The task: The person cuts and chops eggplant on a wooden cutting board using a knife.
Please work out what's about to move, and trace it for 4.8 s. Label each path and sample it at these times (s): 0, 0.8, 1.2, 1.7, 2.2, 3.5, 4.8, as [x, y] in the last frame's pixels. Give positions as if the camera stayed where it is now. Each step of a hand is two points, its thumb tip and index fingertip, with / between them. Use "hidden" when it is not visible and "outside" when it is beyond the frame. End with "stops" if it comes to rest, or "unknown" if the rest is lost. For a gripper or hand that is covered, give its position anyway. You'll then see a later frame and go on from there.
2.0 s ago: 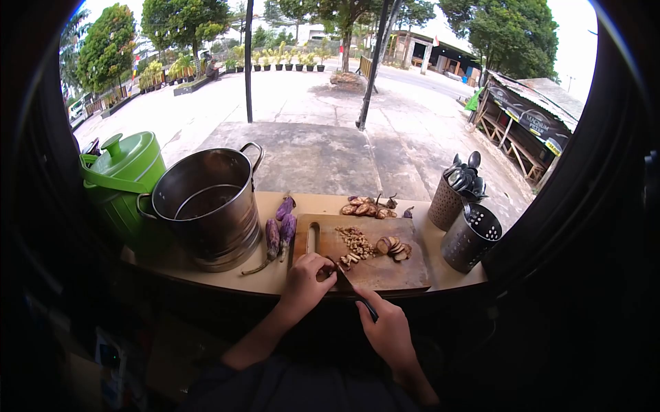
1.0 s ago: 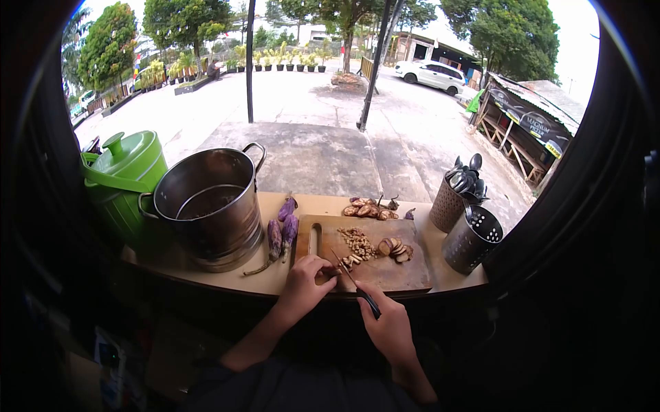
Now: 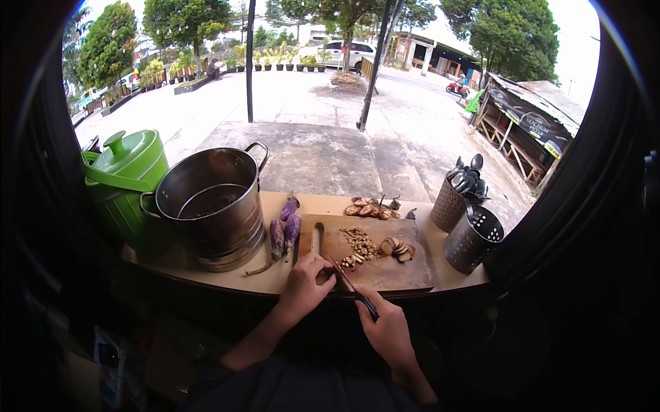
black-handled kitchen knife: [354, 289] [354, 290] [355, 293] [351, 283] [347, 282] [360, 279] [406, 303]
bunch of eggplant strips: [327, 273] [326, 275] [325, 275] [325, 275] [323, 276] [338, 268] [347, 265]
left hand: [334, 277]/[329, 268] [335, 279]/[329, 270] [333, 279]/[328, 269] [333, 280]/[328, 269] [332, 279]/[327, 271] [334, 272]/[332, 263] [358, 258]/[360, 254]
right hand: [359, 303]/[359, 287] [359, 304]/[360, 288] [358, 307]/[359, 291] [356, 297]/[356, 280] [350, 293]/[350, 276] [361, 292]/[374, 275] [408, 317]/[421, 306]

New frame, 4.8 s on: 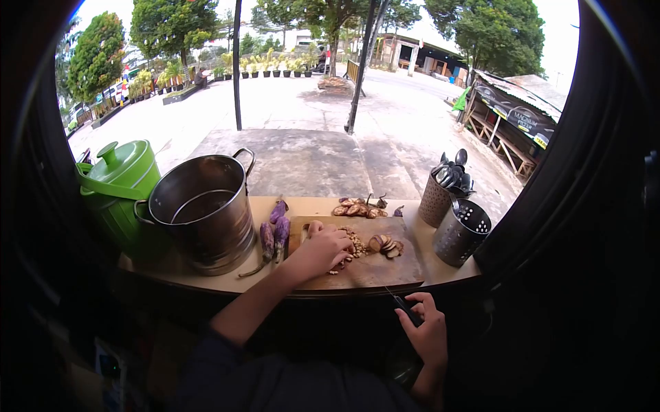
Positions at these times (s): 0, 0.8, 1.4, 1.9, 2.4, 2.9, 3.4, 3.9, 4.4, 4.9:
black-handled kitchen knife: [396, 298] [369, 308] [365, 273] [362, 292] [348, 282] [350, 286] [347, 287] [339, 276] [336, 277] [339, 282]
bunch of eggplant strips: [336, 264] [335, 263] [329, 261] [328, 264] [325, 269] [323, 270] stops
left hand: [347, 256]/[348, 252] [346, 253]/[339, 244] [333, 271]/[329, 260] [332, 273]/[326, 262] [331, 271]/[326, 265] [329, 273]/[324, 266] stops
right hand: [399, 311]/[411, 300] [375, 321]/[384, 307] [370, 284]/[375, 271] [366, 304]/[365, 287] [354, 295]/[353, 282] [355, 297]/[353, 283] [354, 302]/[353, 286] [344, 288]/[343, 271] [345, 292]/[343, 276] [348, 297]/[345, 281]

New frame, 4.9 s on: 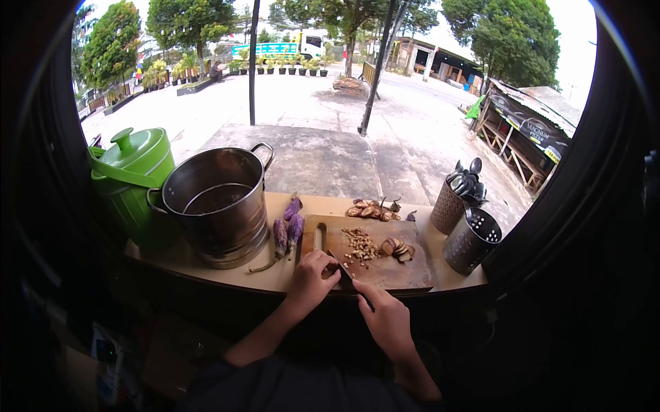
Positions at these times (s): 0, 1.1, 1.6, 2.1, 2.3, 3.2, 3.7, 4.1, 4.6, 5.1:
black-handled kitchen knife: [352, 282] [350, 278] [352, 276] [351, 283] [356, 285] [354, 285] [372, 273] [372, 275] [377, 299] [387, 268]
bunch of eggplant strips: [331, 272] [329, 272] [327, 272] [326, 272] [326, 271] [325, 271] [346, 260] [351, 255] hidden hidden
small stack of eggplant rounds: [388, 247] [388, 247] [388, 247] [388, 247] [388, 247] [388, 247] [388, 247] [388, 247] [388, 247] [392, 234]
left hand: [337, 271]/[334, 264] [334, 272]/[331, 265] [335, 274]/[329, 265] [333, 273]/[330, 268] [333, 272]/[330, 267] [333, 272]/[330, 267] [338, 254]/[343, 244] [344, 268]/[360, 258] [360, 242]/[369, 236] [388, 249]/[390, 237]
right hand: [359, 299]/[357, 282] [354, 290]/[355, 276] [357, 291]/[356, 275] [355, 296]/[356, 281] [361, 299]/[362, 284] [357, 295]/[358, 280] [377, 284]/[388, 275] [378, 289]/[390, 282] [378, 307]/[386, 295] [390, 276]/[398, 268]

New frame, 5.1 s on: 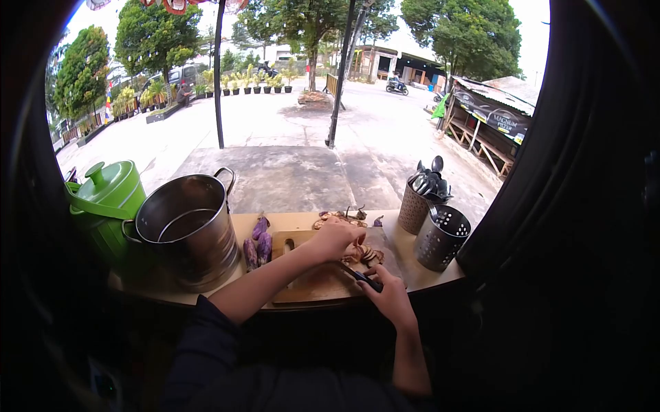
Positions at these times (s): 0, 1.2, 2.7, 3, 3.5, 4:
black-handled kitchen knife: [357, 275] [356, 276] [324, 298] [324, 299] [317, 284] [325, 295]
small stack of eggplant rounds: [358, 241] [329, 253] [304, 273] stops
left hand: [356, 256]/[357, 244] [330, 263]/[333, 255] [309, 281]/[304, 270] [309, 280]/[304, 272] [309, 281]/[304, 259] [309, 283]/[303, 265]
right hand: [360, 282]/[368, 274] [358, 286]/[363, 275] [329, 314]/[331, 298] [326, 312]/[330, 299] [319, 296]/[323, 280] [326, 307]/[331, 293]

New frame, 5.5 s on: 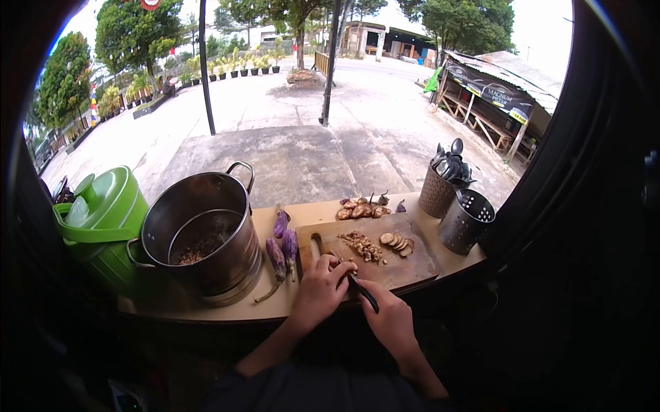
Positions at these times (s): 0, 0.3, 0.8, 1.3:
left hand: [349, 281]/[350, 264] [347, 279]/[340, 245] [341, 281]/[333, 248] [341, 280]/[337, 255]
right hand: [362, 298]/[362, 280] [364, 300]/[367, 284] [365, 308]/[369, 296] [356, 295]/[357, 282]

